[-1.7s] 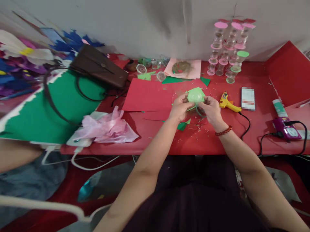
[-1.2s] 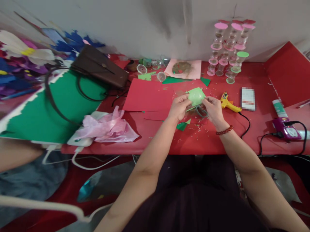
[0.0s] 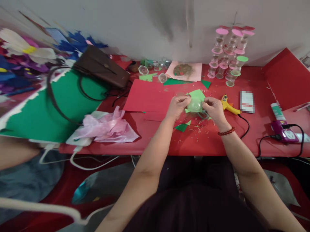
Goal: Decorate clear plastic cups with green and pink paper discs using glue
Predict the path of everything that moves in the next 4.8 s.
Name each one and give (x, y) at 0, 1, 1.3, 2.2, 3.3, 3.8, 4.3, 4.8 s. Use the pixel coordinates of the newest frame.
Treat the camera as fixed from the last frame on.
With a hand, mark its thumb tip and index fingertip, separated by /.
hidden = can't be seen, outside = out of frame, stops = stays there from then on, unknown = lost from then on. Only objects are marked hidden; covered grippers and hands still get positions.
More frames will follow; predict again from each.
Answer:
clear plastic cup with green paper disc: (195, 104) (195, 103) (194, 103) (179, 93) (185, 93) (183, 93) (182, 93) (181, 94)
scissors with grey-green handles: (201, 115) (201, 115) (201, 115) (197, 107) (197, 100) (196, 102) (197, 103) (198, 104)
left hand: (192, 99)/(187, 106) (199, 111)/(197, 100) (199, 111)/(197, 99) (182, 91)/(172, 90) (183, 91)/(181, 90) (181, 90)/(179, 88) (181, 90)/(179, 85) (179, 92)/(177, 89)
right hand: (203, 104)/(205, 108) (204, 103)/(202, 106) (203, 97)/(206, 107) (200, 111)/(200, 100) (191, 108)/(196, 101) (191, 108)/(193, 102) (193, 109)/(194, 101) (193, 110)/(194, 103)

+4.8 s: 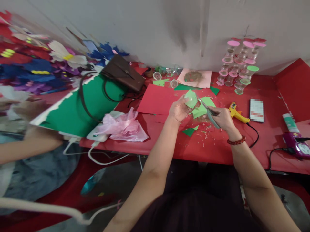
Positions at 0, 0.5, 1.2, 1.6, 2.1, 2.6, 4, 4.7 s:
clear plastic cup with green paper disc: (191, 99) (192, 101) (192, 102) (192, 103) (192, 104) (195, 105) (196, 103) (216, 108)
scissors with grey-green handles: (208, 110) (207, 110) (208, 110) (210, 111) (210, 110) (211, 111) (201, 122) (201, 122)
left hand: (189, 98)/(187, 95) (192, 101)/(190, 96) (191, 101)/(190, 98) (190, 103)/(191, 99) (193, 105)/(193, 102) (195, 105)/(195, 101) (202, 103)/(200, 99) (199, 109)/(202, 105)
right hand: (202, 115)/(203, 109) (200, 115)/(204, 108) (202, 115)/(204, 107) (205, 117)/(206, 108) (205, 117)/(206, 108) (206, 116)/(206, 110) (202, 112)/(204, 106) (209, 108)/(213, 102)

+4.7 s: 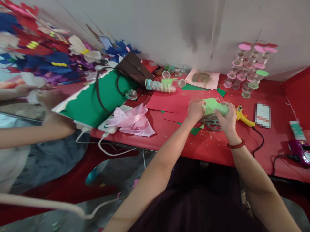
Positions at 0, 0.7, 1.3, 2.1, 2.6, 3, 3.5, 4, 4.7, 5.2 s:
clear plastic cup with green paper disc: (222, 110) (221, 110) (218, 109) (203, 100) (195, 96) (199, 101) (200, 101) (198, 101) stops
scissors with grey-green handles: (209, 122) (209, 122) (209, 122) (206, 120) (217, 106) (216, 108) (214, 109) (214, 110) stops
small clear plastic cup: hidden (175, 88) (174, 102) stops
left hand: (204, 110)/(208, 106) (173, 91)/(177, 86) (220, 111)/(217, 104) (202, 103)/(200, 95) (196, 100)/(192, 92) (198, 104)/(196, 96) (197, 104)/(197, 98) (195, 103)/(196, 90) (193, 101)/(193, 89) (193, 100)/(193, 92)
right hand: (216, 110)/(219, 104) (215, 110)/(219, 104) (213, 111)/(216, 104) (213, 126)/(207, 118) (211, 114)/(213, 105) (208, 113)/(212, 106) (207, 114)/(210, 105) (208, 115)/(209, 107) stops

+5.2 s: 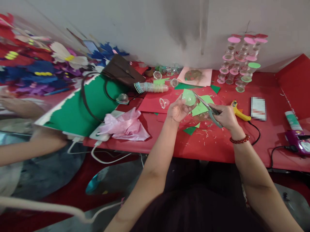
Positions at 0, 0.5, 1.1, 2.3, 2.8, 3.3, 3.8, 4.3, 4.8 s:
left hand: (185, 99)/(185, 90) (188, 99)/(189, 91) (189, 99)/(190, 91) (192, 104)/(194, 93) (191, 103)/(191, 95) (190, 105)/(191, 96) (190, 103)/(192, 93) (191, 103)/(194, 93) (192, 105)/(195, 95)

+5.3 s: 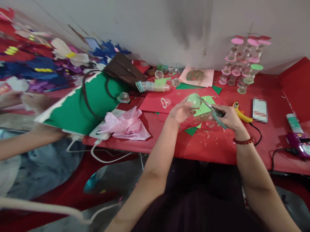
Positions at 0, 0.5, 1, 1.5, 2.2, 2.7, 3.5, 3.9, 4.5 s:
clear plastic cup with green paper disc: (194, 101) (196, 103) (194, 104) (193, 104) (193, 104) (195, 107) (195, 106) (192, 102) (212, 102)
scissors with grey-green handles: (212, 109) (212, 109) (213, 110) (214, 112) (216, 110) (215, 111) (215, 112) (205, 113) (209, 121)
left hand: (193, 104)/(196, 94) (196, 107)/(198, 94) (194, 109)/(197, 95) (194, 109)/(193, 103) (195, 110)/(194, 102) (196, 113)/(195, 106) (197, 113)/(195, 107) (195, 104)/(192, 97) (210, 95)/(207, 98)
right hand: (207, 117)/(208, 106) (208, 116)/(208, 105) (209, 118)/(208, 108) (209, 118)/(209, 109) (211, 116)/(210, 107) (214, 116)/(211, 112) (213, 116)/(211, 111) (207, 118)/(208, 113) (207, 105)/(209, 105)

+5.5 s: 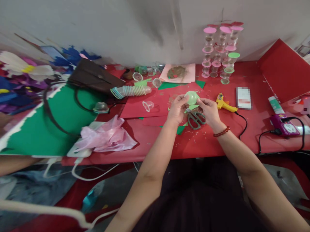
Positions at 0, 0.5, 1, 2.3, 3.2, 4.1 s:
clear plastic cup with green paper disc: (191, 99) (192, 100) (189, 100) (179, 93) stops
scissors with grey-green handles: (194, 117) (194, 117) (194, 117) (194, 100) (193, 100) (198, 97)
left hand: (191, 95)/(186, 98) (190, 97)/(188, 95) (190, 98)/(186, 96) (175, 91)/(175, 91) (173, 86)/(176, 84) (175, 92)/(174, 86)
right hand: (193, 97)/(195, 102) (197, 97)/(197, 99) (197, 100)/(196, 104) (189, 110)/(193, 98) (190, 108)/(191, 98) (192, 105)/(194, 96)

